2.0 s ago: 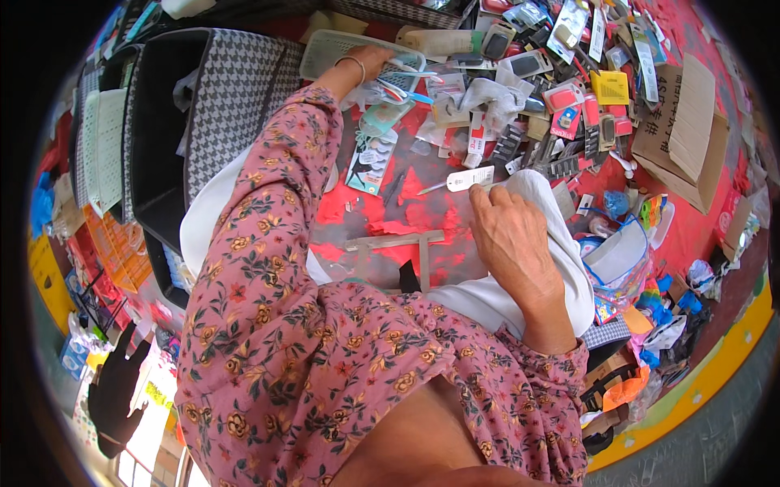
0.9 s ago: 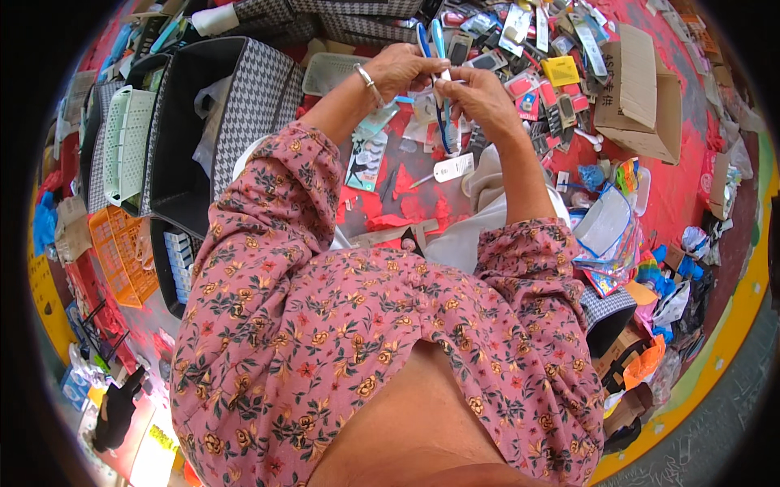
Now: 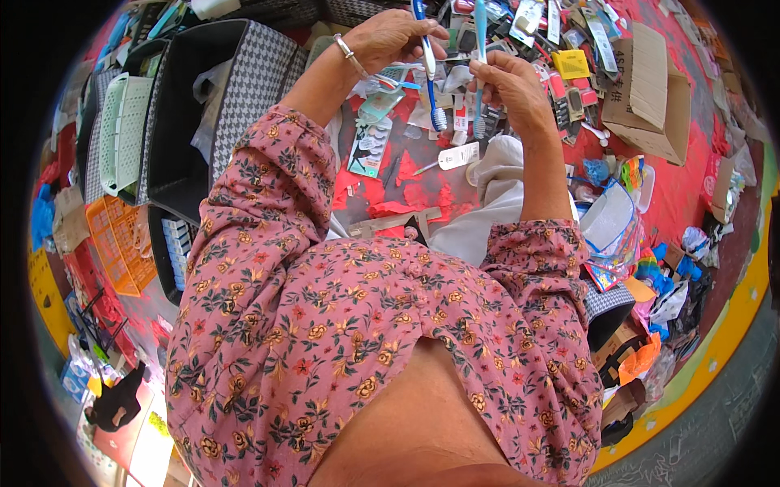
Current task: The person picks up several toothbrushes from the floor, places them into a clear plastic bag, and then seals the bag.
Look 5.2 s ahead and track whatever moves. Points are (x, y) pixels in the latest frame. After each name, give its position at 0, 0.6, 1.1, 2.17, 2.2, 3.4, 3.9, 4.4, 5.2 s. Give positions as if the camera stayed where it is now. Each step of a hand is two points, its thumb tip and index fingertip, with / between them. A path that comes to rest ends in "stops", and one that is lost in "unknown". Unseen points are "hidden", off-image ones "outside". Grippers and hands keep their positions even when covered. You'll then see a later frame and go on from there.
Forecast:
dark blue and white toothbrush: (429, 63) (399, 46) (410, 41) (426, 30) (427, 32) (509, 20) (509, 24) (502, 18) (531, 54)
light blue toothbrush: (480, 63) (457, 42) (441, 30) (432, 33) (436, 31) (521, 19) (519, 20) (517, 15) (540, 57)
clear plastic bag: (211, 97) (211, 97) (211, 97) (211, 97) (211, 97) (222, 99) (228, 91) (141, 87) (444, 18)
left hand: (436, 29)/(445, 39) outside/(420, 14) (405, 11)/(417, 13) (430, 6)/(446, 19) (428, 6)/(445, 17) (223, 118)/(219, 103) (243, 80)/(242, 80) (125, 101)/(130, 93) outside/(418, 6)
right hand: (476, 65)/(477, 75) (456, 29)/(446, 45) (440, 18)/(433, 31) (419, 28)/(430, 40) (419, 27)/(430, 39) (500, 23)/(497, 34) (498, 35)/(498, 48) (485, 19)/(484, 35) (507, 43)/(514, 49)

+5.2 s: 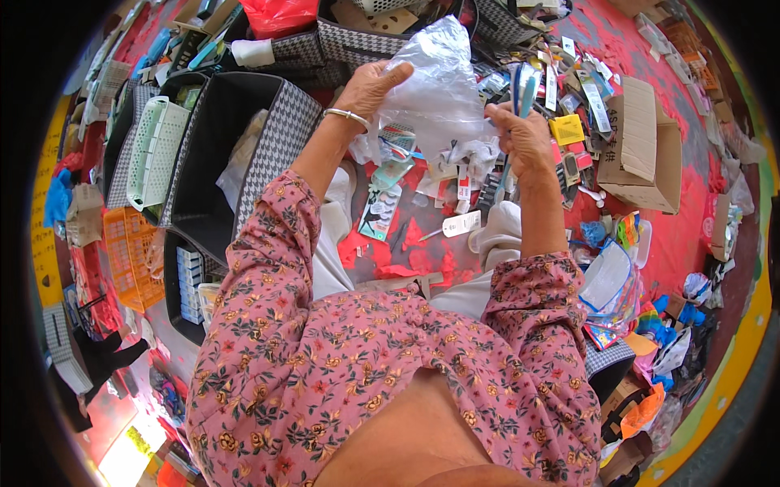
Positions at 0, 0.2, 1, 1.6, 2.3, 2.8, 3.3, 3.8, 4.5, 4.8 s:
dark blue and white toothbrush: (513, 116) (540, 110) (546, 120) (552, 128) (476, 95) (494, 119) (508, 120) (499, 108) (511, 107) (499, 102)
light blue toothbrush: (522, 118) (546, 116) (553, 121) (557, 130) (491, 97) (501, 120) (515, 121) (519, 114) (522, 111) (512, 106)
clear plastic bag: (434, 88) (439, 93) (459, 73) (457, 114) (445, 98) (451, 126) (450, 133) (444, 102) (457, 114) (457, 112)
left hand: (410, 68)/(414, 77) (408, 79)/(411, 78) (422, 81)/(421, 77) (388, 72)/(394, 54) (410, 67)/(415, 54) (421, 89)/(417, 85) (450, 112)/(447, 114) (434, 91)/(435, 91) (452, 102)/(449, 108) (454, 109)/(448, 111)
right hand: (491, 108)/(498, 113) (518, 100)/(525, 108) (552, 93)/(551, 98) (547, 99)/(546, 104) (460, 110)/(473, 96) (480, 101)/(473, 98) (490, 101)/(488, 105) (489, 131)/(482, 129) (501, 89)/(489, 107) (476, 102)/(480, 104)

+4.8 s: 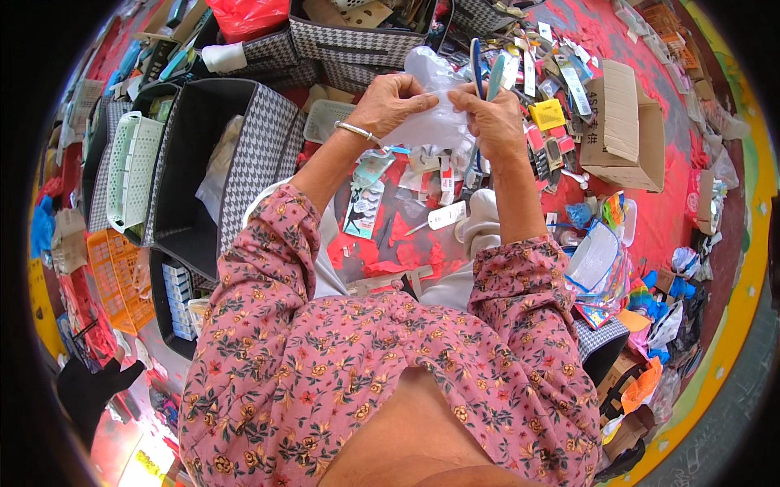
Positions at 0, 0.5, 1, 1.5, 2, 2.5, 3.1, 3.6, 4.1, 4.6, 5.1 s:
dark blue and white toothbrush: (478, 91) (456, 88) (483, 84) (510, 93) (516, 95) (516, 92) (463, 123) (481, 120) (502, 110) (486, 114) hidden
light blue toothbrush: (491, 95) (470, 92) (498, 90) (527, 96) (529, 96) (532, 93) (456, 128) (474, 123) (504, 108) (483, 117) hidden
clear plastic bag: (435, 103) (431, 113) (430, 110) (424, 77) (444, 107) (425, 98) (456, 81) (475, 79) (496, 100) (486, 111) (495, 133)
left hand: (432, 101)/(425, 103) (428, 79)/(445, 94) (427, 85)/(429, 92) (358, 49)/(362, 48) (389, 98)/(407, 96) (384, 95)/(397, 70) (412, 110)/(442, 99) (408, 108)/(421, 102) (421, 139)/(416, 140) (424, 142)/(421, 147) (448, 235)/(444, 227)
right hand: (454, 92)/(458, 95) (439, 86)/(441, 102) (464, 87)/(466, 92) (499, 95)/(502, 100) (503, 86)/(501, 94) (510, 78)/(504, 86) (447, 90)/(450, 95) (506, 67)/(501, 74) (553, 70)/(540, 72) (521, 75)/(509, 78) (517, 86)/(522, 79)

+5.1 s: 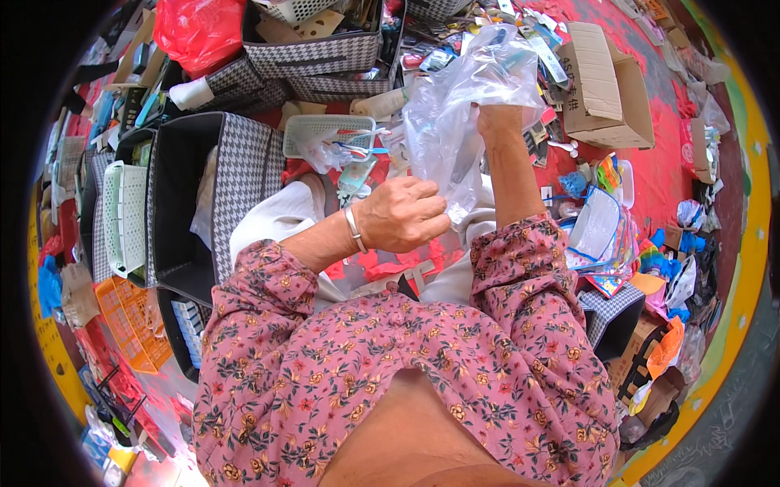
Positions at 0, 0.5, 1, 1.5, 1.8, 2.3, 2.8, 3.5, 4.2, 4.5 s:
light blue toothbrush: hidden hidden hidden (382, 89) (363, 76) (378, 77) (358, 78) hidden hidden hidden
clear plastic bag: (461, 116) (473, 127) (490, 120) (429, 106) (415, 95) (405, 96) (394, 113) (428, 103) (397, 110) (392, 101)
left hand: (430, 228)/(424, 221) (461, 244)/(458, 241) (417, 121)/(411, 78) (392, 117)/(403, 111) (370, 99)/(380, 95) (370, 117)/(381, 113) (352, 106)/(359, 103) (410, 146)/(386, 122) (350, 64)/(362, 58) (332, 57)/(325, 78)
right hand: (477, 64)/(482, 56) (511, 74)/(493, 67) (501, 58)/(488, 67) (450, 76)/(437, 68) (511, 69)/(485, 54) (506, 62)/(524, 36) (468, 104)/(466, 110) (486, 60)/(491, 69) (450, 102)/(466, 107) (459, 74)/(456, 94)

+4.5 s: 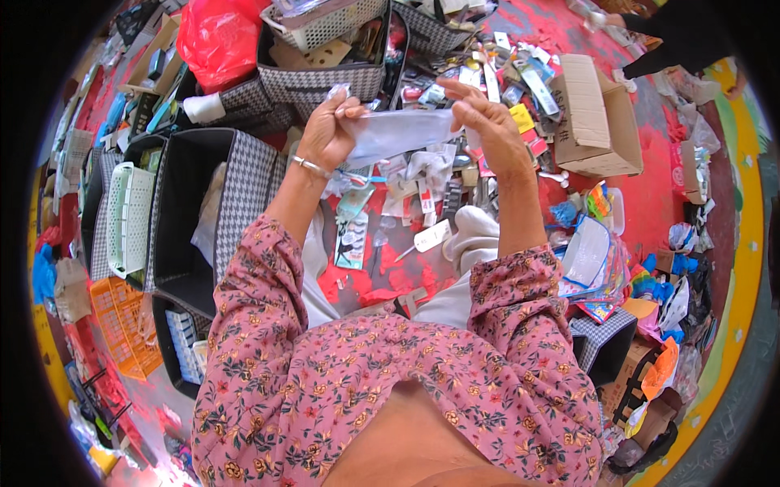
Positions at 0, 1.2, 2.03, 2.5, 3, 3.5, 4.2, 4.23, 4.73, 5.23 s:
clear plastic bag: (397, 131) (401, 156) (417, 141) (412, 153) (403, 144) (399, 152) (394, 154) (393, 155) (406, 139) (409, 126)
left hand: (344, 87)/(336, 106) (403, 92)/(423, 82) (391, 119)/(399, 112) (419, 136)/(414, 138) (401, 118)/(398, 126) (407, 130)/(400, 137) (407, 129)/(406, 137) (407, 129)/(407, 136) (384, 115)/(394, 114) (357, 115)/(367, 116)
right hand: (459, 108)/(456, 127) (386, 149)/(381, 140) (432, 103)/(418, 107) (413, 116)/(411, 122) (411, 127)/(421, 113) (427, 120)/(416, 107) (408, 127)/(401, 110) (406, 126)/(401, 112) (449, 93)/(436, 93) (486, 86)/(473, 86)

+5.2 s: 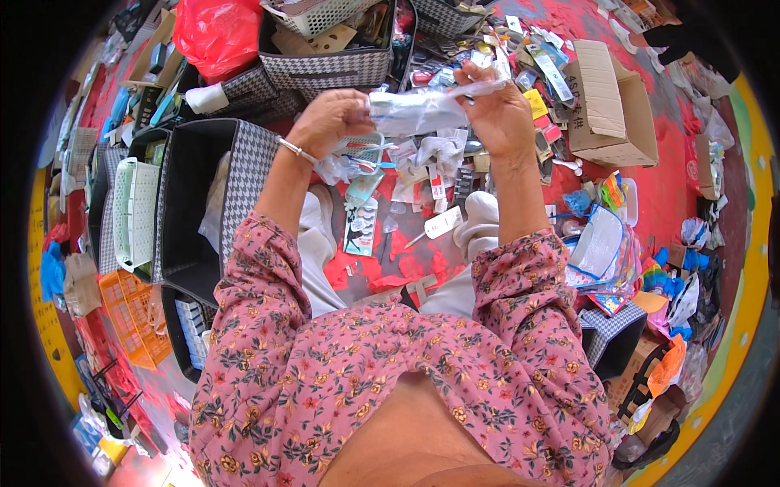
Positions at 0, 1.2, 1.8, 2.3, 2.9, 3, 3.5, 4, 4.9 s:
clear plastic bag: (418, 112) (434, 113) (462, 76) hidden hidden hidden hidden hidden hidden
crumpled clear bag with colorful toothbrushes: (344, 164) (344, 164) (344, 164) (344, 164) (341, 169) (345, 166) (348, 159) (357, 127) (402, 133)
pale green plastic basket: (351, 149) (351, 149) (351, 149) (351, 149) (351, 149) (351, 149) (339, 136) (327, 142) (327, 142)
left hand: (364, 101)/(374, 101) (413, 131)/(427, 131) (316, 74)/(322, 65) (273, 101)/(277, 89) (268, 122)/(277, 107) (268, 125)/(276, 110) (267, 125)/(274, 111) (277, 122)/(280, 109) (392, 137)/(409, 137)
right hand: (500, 71)/(485, 72) (451, 95)/(430, 90) (459, 63)/(458, 68) (369, 121)/(373, 118) (311, 168)/(324, 147) (317, 166)/(325, 150) (333, 157)/(337, 146) (351, 138)/(351, 139) (399, 148)/(393, 138)

